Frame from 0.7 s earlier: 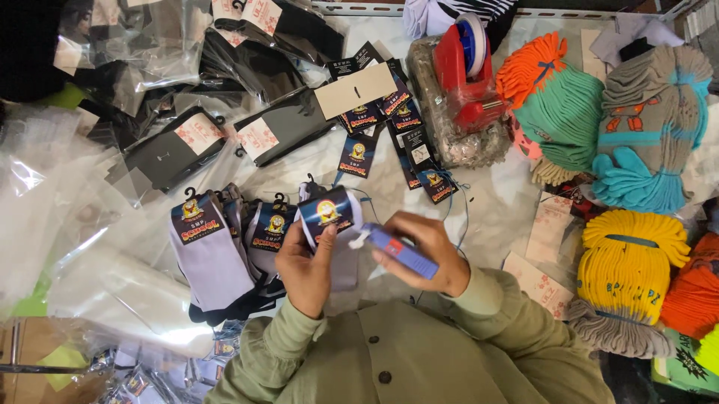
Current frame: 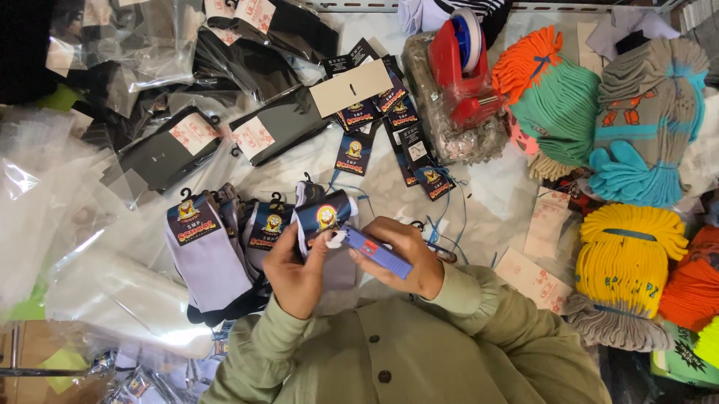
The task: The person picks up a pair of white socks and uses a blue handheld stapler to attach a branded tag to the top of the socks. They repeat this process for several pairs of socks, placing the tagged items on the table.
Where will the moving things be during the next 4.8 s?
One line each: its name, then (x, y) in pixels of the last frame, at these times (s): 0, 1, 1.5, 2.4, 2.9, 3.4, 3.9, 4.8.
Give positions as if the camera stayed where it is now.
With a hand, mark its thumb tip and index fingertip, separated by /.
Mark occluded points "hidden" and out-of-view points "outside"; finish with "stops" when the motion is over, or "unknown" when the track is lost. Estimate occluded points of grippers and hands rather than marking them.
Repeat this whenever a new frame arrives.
blue tagging gun: (375, 252) (383, 239) (401, 226) (349, 146) (444, 159) (445, 185) (474, 194) (412, 223)
white sock pair with branded tag: (326, 220) (325, 228) (310, 226) (310, 213) stops
white sock pair: (339, 269) (339, 269) (339, 269) (339, 269) (371, 223) (444, 185) (441, 202) (381, 212)
dark branded sock tag: (355, 150) (355, 150) (355, 150) (355, 168) (407, 168) (417, 200) (422, 205) (368, 202)
left hand: (330, 233)/(319, 220) (342, 249)/(342, 233) (299, 236)/(293, 222) (340, 240)/(324, 223) (355, 216)/(347, 203) (403, 221)/(401, 196) (405, 218)/(391, 202) (366, 220)/(357, 205)
right hand: (354, 247)/(363, 245) (356, 245)/(364, 262) (378, 233)/(385, 245) (360, 156)/(357, 136) (399, 162)/(407, 152) (413, 207)/(420, 180) (438, 193)/(445, 172) (389, 226)/(405, 228)

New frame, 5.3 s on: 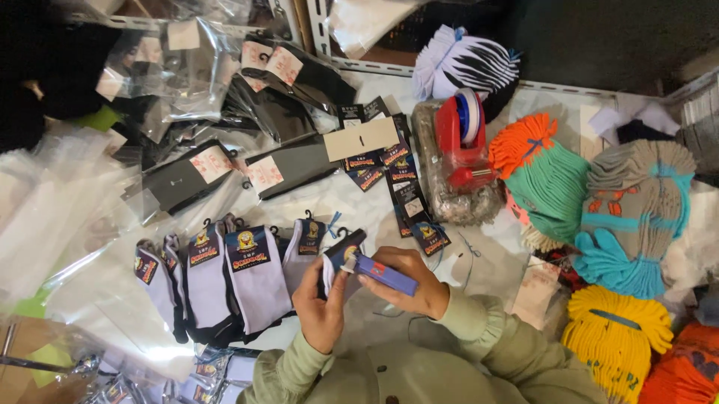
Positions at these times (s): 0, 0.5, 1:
blue tagging gun: (384, 274) (394, 263) (400, 263)
white sock pair: (340, 267) (335, 249) (340, 243)
left hand: (343, 274)/(333, 256) (358, 269)/(358, 252) (349, 270)/(346, 252)
right hand: (362, 277)/(373, 281) (371, 264)/(379, 291) (384, 275)/(393, 283)

